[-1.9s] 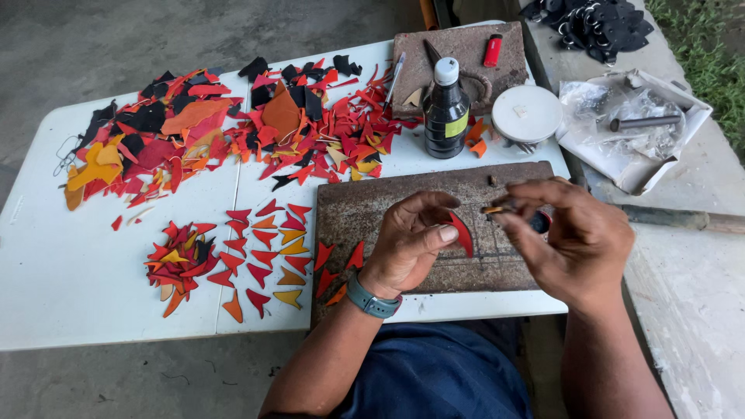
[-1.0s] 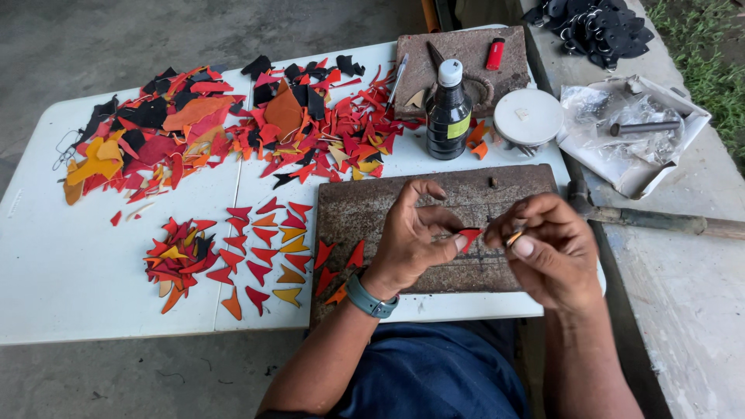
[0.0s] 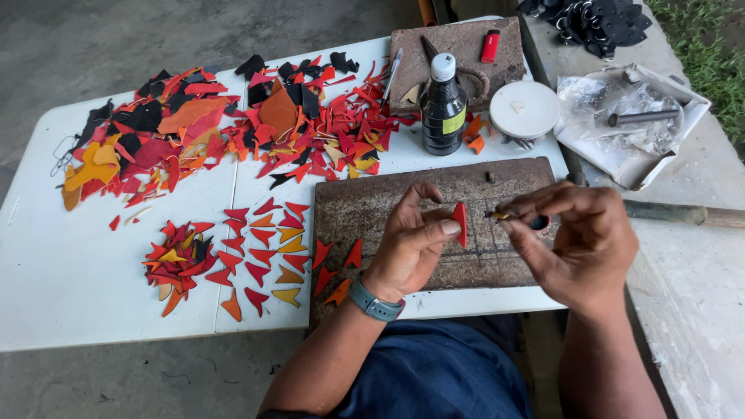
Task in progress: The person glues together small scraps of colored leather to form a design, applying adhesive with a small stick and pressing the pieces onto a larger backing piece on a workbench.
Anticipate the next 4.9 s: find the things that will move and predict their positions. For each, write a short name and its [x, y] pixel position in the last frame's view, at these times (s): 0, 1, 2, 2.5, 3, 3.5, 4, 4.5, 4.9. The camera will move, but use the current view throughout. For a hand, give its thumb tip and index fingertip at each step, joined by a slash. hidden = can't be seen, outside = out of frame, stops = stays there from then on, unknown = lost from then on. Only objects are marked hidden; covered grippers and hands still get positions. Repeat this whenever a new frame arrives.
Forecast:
red arrowhead-shaped leather piece: [461, 223] [454, 216] [455, 219] [456, 221] [448, 207] [441, 208] [433, 201] [455, 222] [462, 226]
small orange applicator stick with dark tip: [499, 215] [469, 248] [479, 208] [476, 202] [460, 237] [454, 220] [450, 227] [467, 211] [473, 215]
left hand: [449, 225]/[439, 194] [442, 216]/[434, 192] [442, 221]/[434, 201] [443, 222]/[435, 200] [437, 211]/[426, 197] [430, 212]/[420, 196] [427, 208]/[415, 193] [442, 219]/[432, 196] [447, 223]/[434, 194]
right hand: [511, 223]/[552, 209] [474, 259]/[508, 247] [489, 219]/[529, 200] [480, 209]/[526, 197] [463, 245]/[494, 234] [457, 229]/[488, 221] [458, 239]/[492, 226] [477, 221]/[512, 210] [483, 220]/[522, 218]

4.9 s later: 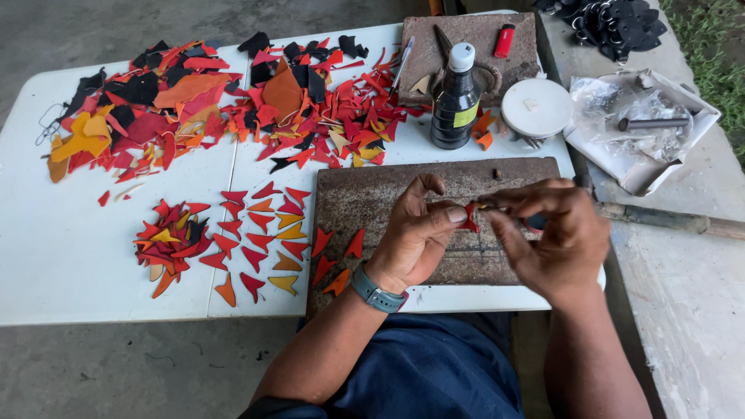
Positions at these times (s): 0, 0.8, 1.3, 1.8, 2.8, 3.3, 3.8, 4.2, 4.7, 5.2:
red arrowhead-shaped leather piece: [469, 218] [466, 217] [481, 227] [478, 225] [482, 232] [480, 230] [472, 219] [475, 232] [472, 228] [473, 225]
small orange applicator stick with dark tip: [484, 206] [533, 205] [499, 214] [498, 219] [500, 234] [496, 233] [495, 249] [492, 222] [496, 225] [494, 232]
left hand: [455, 214]/[442, 184] [452, 211]/[436, 184] [466, 221]/[453, 190] [464, 219]/[451, 189] [469, 227]/[447, 197] [468, 226]/[440, 201] [458, 214]/[431, 193] [461, 226]/[444, 200] [460, 221]/[435, 197] [460, 219]/[432, 201]
right hand: [493, 212]/[535, 212] [536, 208]/[554, 187] [516, 224]/[561, 211] [511, 229]/[559, 221] [513, 240]/[557, 226] [509, 241]/[548, 226] [508, 256]/[552, 248] [507, 232]/[554, 226] [506, 233]/[555, 224] [507, 240]/[551, 230]

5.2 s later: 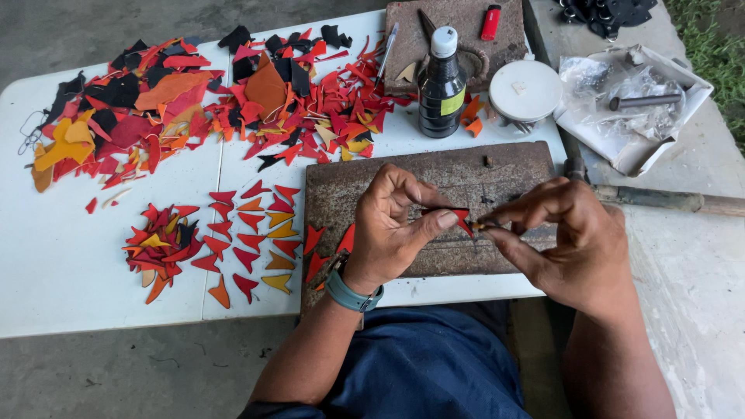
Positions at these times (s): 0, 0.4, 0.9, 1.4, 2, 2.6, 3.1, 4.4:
red arrowhead-shaped leather piece: [461, 219] [457, 211] [460, 219] [465, 227] [461, 222] [445, 207] [451, 224] [344, 180]
small orange applicator stick with dark tip: [482, 226] [486, 239] [487, 227] [486, 209] [479, 224] [477, 232] [476, 208] [489, 218]
left hand: [448, 214]/[418, 197] [444, 207]/[415, 189] [445, 214]/[420, 192] [451, 224]/[426, 198] [447, 216]/[420, 194] [432, 206]/[402, 189] [437, 219]/[409, 197] [339, 178]/[320, 158]
right hand: [496, 233]/[539, 221] [495, 243]/[539, 235] [502, 234]/[554, 227] [497, 217]/[546, 211] [487, 233]/[530, 219] [495, 245]/[542, 225] [492, 219]/[541, 204] [498, 221]/[536, 210]

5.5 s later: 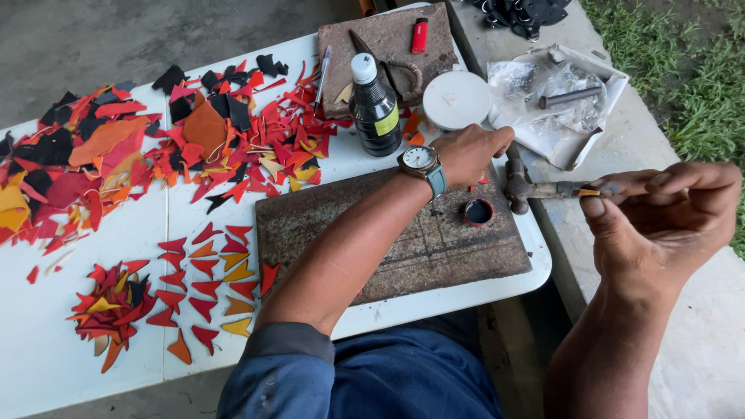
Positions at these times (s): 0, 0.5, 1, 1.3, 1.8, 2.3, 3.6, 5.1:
red arrowhead-shaped leather piece: [482, 180] [466, 173] stops
small orange applicator stick with dark tip: [589, 192] [590, 187] [489, 197] [476, 209] [471, 213] [480, 209] [499, 196] [459, 209]
tan arrowhead-shaped leather piece: [272, 168] hidden hidden hidden hidden [279, 171] hidden [372, 255]
left hand: [474, 159]/[495, 148] [438, 179]/[433, 171] [282, 170]/[282, 167] [266, 163]/[266, 153] [268, 169]/[281, 161] [275, 163]/[272, 162] [339, 235]/[344, 227] [372, 251]/[372, 243]
right hand: [598, 197]/[660, 199] [601, 208]/[630, 203] [499, 205]/[503, 202] [481, 216]/[490, 216] [480, 217]/[484, 220] [487, 214]/[496, 217] [511, 202]/[515, 206] [463, 211]/[458, 203]

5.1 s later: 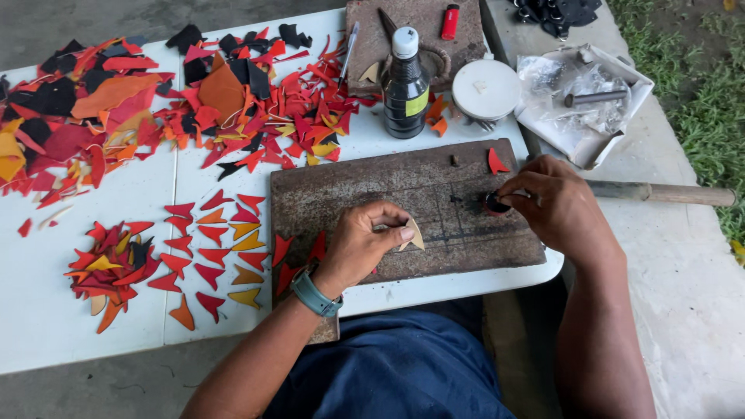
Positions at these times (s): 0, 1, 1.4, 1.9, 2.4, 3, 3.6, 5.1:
small orange applicator stick with dark tip: [503, 197] [481, 223] [473, 219] [471, 220] [450, 218] [457, 244] [437, 219] [504, 201]
tan arrowhead-shaped leather piece: [412, 235] [458, 233] [455, 229] [443, 244] [443, 244] [417, 220] [425, 247] [422, 216]
left hand: [413, 231]/[412, 223] [455, 230]/[438, 212] [451, 226]/[436, 212] [430, 233]/[412, 210] [432, 232]/[411, 213] [405, 208]/[382, 191] [413, 235]/[393, 211] [410, 222]/[390, 197]
right hand: [507, 199]/[503, 190] [492, 230]/[517, 209] [486, 229]/[503, 208] [486, 225]/[526, 203] [465, 224]/[503, 203] [472, 248]/[508, 229] [451, 226]/[491, 207] [509, 201]/[517, 176]

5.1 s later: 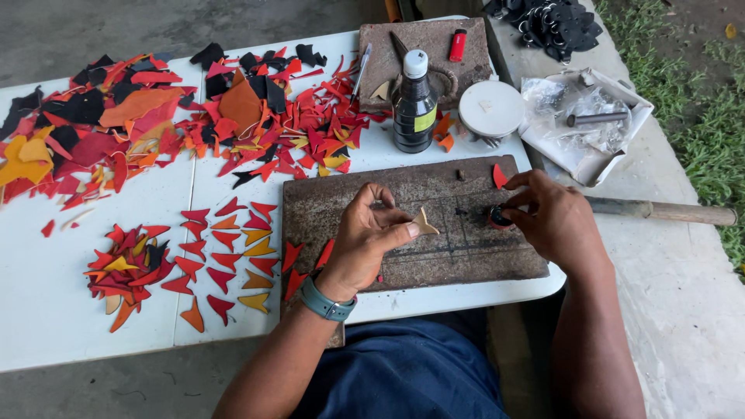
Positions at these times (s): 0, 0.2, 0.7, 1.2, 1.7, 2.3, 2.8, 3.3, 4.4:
small orange applicator stick with dark tip: [503, 212] [501, 212] [478, 221] [466, 219] [471, 225] [473, 228] [466, 231] stops
tan arrowhead-shaped leather piece: [424, 223] [430, 226] [452, 233] [454, 233] [452, 233] stops
left hand: [412, 229]/[393, 205] [416, 231]/[399, 205] [438, 238]/[420, 209] [440, 235]/[418, 214] stops
right hand: [507, 212]/[515, 188] [506, 212]/[512, 190] [492, 227]/[537, 217] [480, 225]/[523, 213] [483, 231]/[525, 216] [488, 233]/[530, 221] [483, 236]/[522, 223] [490, 238]/[524, 223] [480, 239]/[518, 214]

